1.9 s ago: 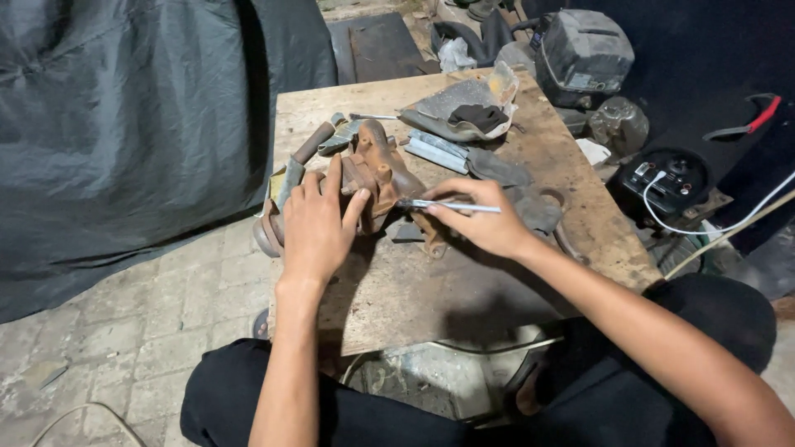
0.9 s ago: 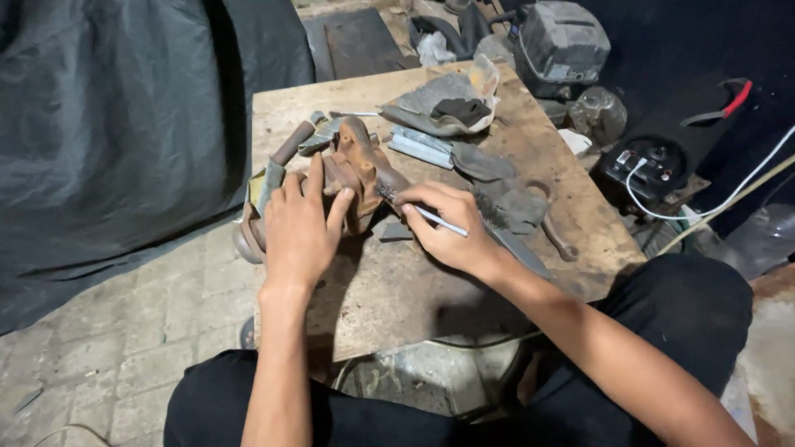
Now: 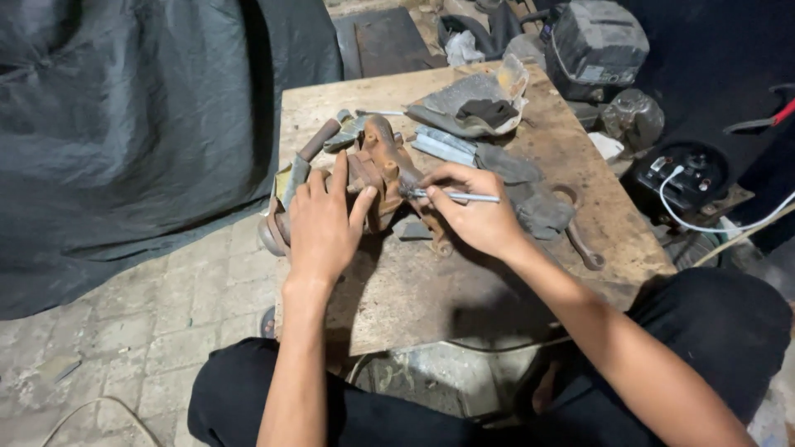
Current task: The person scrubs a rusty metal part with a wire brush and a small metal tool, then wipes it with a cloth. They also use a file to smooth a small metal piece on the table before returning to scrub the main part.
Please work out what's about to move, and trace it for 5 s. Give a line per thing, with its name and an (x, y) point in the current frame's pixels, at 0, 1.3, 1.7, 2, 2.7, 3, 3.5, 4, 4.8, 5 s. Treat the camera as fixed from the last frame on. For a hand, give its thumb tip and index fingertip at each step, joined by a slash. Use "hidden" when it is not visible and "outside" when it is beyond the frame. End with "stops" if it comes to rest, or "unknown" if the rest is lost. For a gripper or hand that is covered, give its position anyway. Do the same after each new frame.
small silver-handled wire brush: (451, 196) (440, 204) (434, 209) (444, 198) (445, 182) (440, 172) (425, 151) (423, 165) (433, 179) (438, 184)
right hand: (430, 193)/(420, 187) (421, 194)/(407, 191) (417, 211)/(405, 205) (427, 192)/(415, 189) (434, 168)/(414, 178) (419, 166)/(405, 180) (412, 151)/(397, 165) (417, 160)/(406, 176) (424, 161)/(400, 170) (429, 169)/(410, 182)

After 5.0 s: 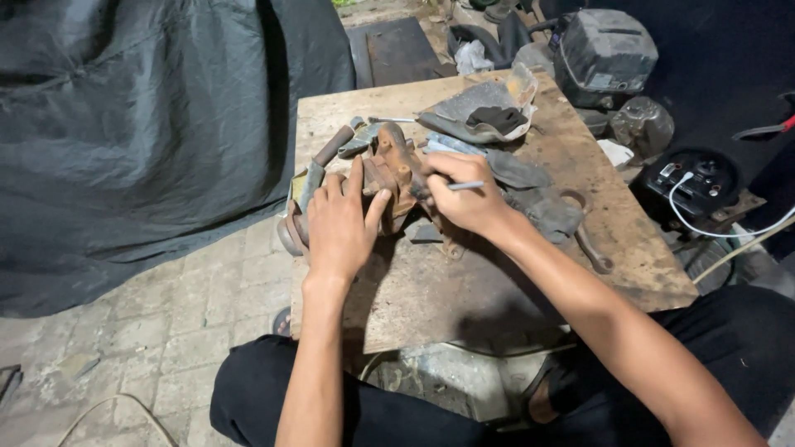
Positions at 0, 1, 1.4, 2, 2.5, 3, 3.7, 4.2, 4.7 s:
small silver-handled wire brush: (450, 187) (456, 229) (454, 226) (450, 208) (449, 201) (523, 236) (660, 222) (645, 246) (610, 277)
gray cloth rag: (537, 196) (537, 196) (537, 196) (537, 196) (537, 196) (537, 196) (551, 195) (561, 158) (561, 264)
left hand: (391, 193)/(358, 162) (387, 191)/(356, 157) (387, 192)/(356, 159) (387, 193)/(357, 161) (389, 192)/(358, 159) (387, 198)/(356, 164) (515, 187)/(519, 183) (564, 112)/(563, 105) (514, 214)/(504, 219)
right hand: (440, 173)/(421, 185) (431, 211)/(424, 210) (428, 203)/(425, 219) (432, 182)/(419, 201) (435, 174)/(421, 191) (508, 220)/(492, 228) (670, 199)/(644, 195) (642, 225)/(618, 224) (594, 269)/(580, 247)

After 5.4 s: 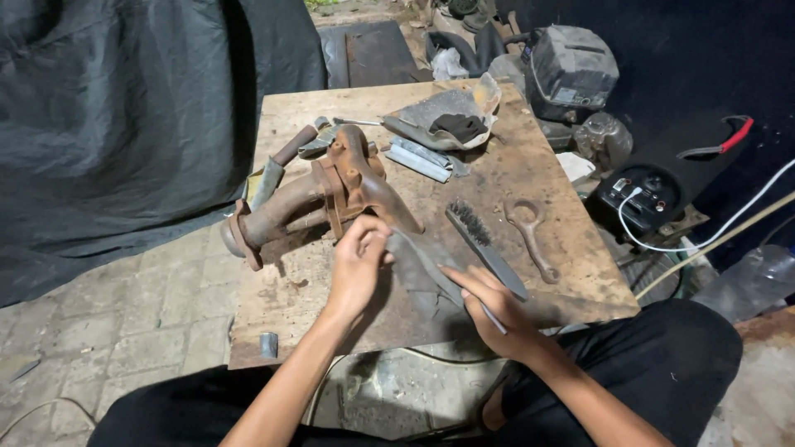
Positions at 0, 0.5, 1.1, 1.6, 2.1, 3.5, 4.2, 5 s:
small silver-handled wire brush: (478, 302) (462, 307) (459, 314) stops
gray cloth rag: (422, 264) (410, 251) (412, 247) (407, 235) (401, 228) (399, 231) (403, 240) (403, 227)
left hand: (382, 236)/(390, 232) (408, 266)/(384, 220) (417, 259)/(387, 213) (418, 243)/(383, 199) (414, 252)/(378, 207) (398, 252)/(375, 211) (399, 259)/(377, 213) (407, 243)/(373, 194)
right hand: (468, 290)/(441, 271) (450, 293)/(424, 272) (446, 299)/(421, 280) (444, 297)/(419, 279) (441, 297)/(416, 282) stops

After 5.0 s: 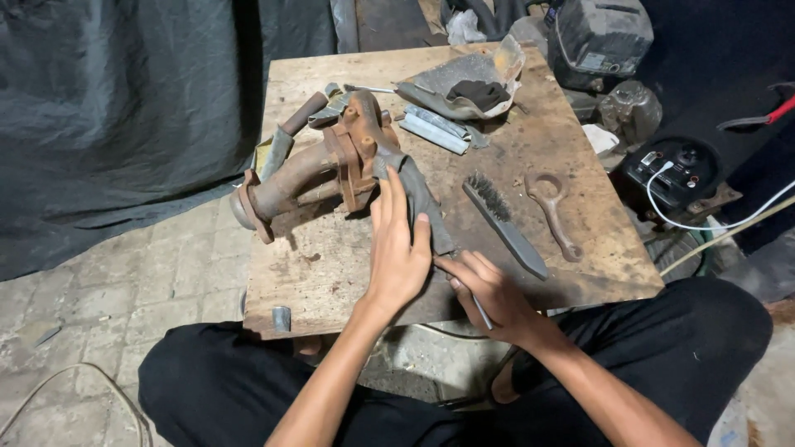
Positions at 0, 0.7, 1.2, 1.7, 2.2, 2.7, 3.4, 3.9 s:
small silver-handled wire brush: (471, 293) (471, 291) (475, 294) (480, 302) (490, 314) (490, 253) (445, 199) (448, 201)
gray cloth rag: (419, 202) (419, 213) (420, 199) (457, 170) (536, 127) (538, 154) stops
left hand: (424, 219)/(389, 166) (428, 234)/(395, 186) (426, 220)/(397, 165) (486, 206)/(488, 149) (622, 144)/(644, 93) (345, 132)/(359, 103) (338, 177)/(324, 130) (348, 187)/(325, 131)
right hand: (455, 278)/(433, 258) (458, 278)/(432, 259) (460, 280)/(437, 263) (459, 290)/(452, 286) (469, 299)/(452, 285) (482, 240)/(461, 232) (439, 176)/(428, 195) (442, 175)/(429, 193)

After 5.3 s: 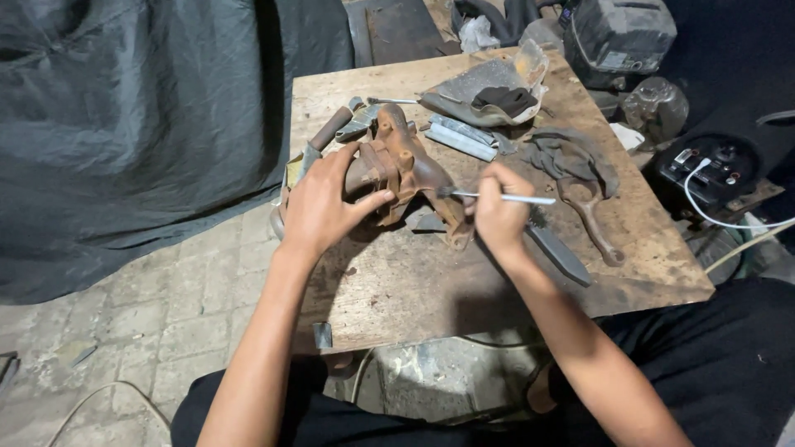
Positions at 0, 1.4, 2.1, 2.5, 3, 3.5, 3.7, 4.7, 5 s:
small silver-handled wire brush: (496, 196) (473, 192) (471, 180) (484, 162) (457, 165) (447, 174) (468, 170) (456, 170) (454, 171)
right hand: (483, 181)/(470, 197) (454, 169)/(445, 187) (452, 167)/(445, 182) (465, 157)/(450, 165) (437, 166)/(428, 173) (430, 169)/(413, 174) (449, 166)/(432, 172) (439, 165)/(422, 172) (434, 167)/(420, 172)

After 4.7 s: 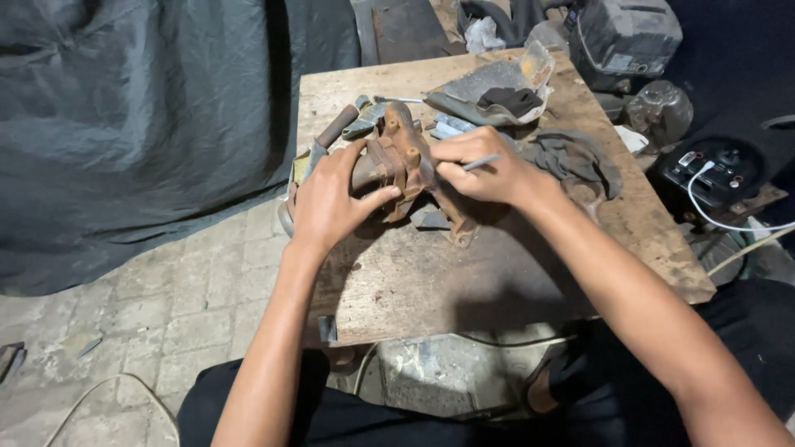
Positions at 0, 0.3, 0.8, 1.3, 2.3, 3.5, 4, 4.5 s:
small silver-handled wire brush: (463, 168) (461, 169) (459, 173) (484, 173) (469, 169) (480, 184) stops
right hand: (446, 162)/(429, 169) (441, 165)/(427, 170) (441, 170)/(431, 173) (472, 146)/(454, 141) (451, 151)/(443, 171) (458, 159)/(450, 182) (455, 166)/(446, 185) (455, 159)/(442, 173)

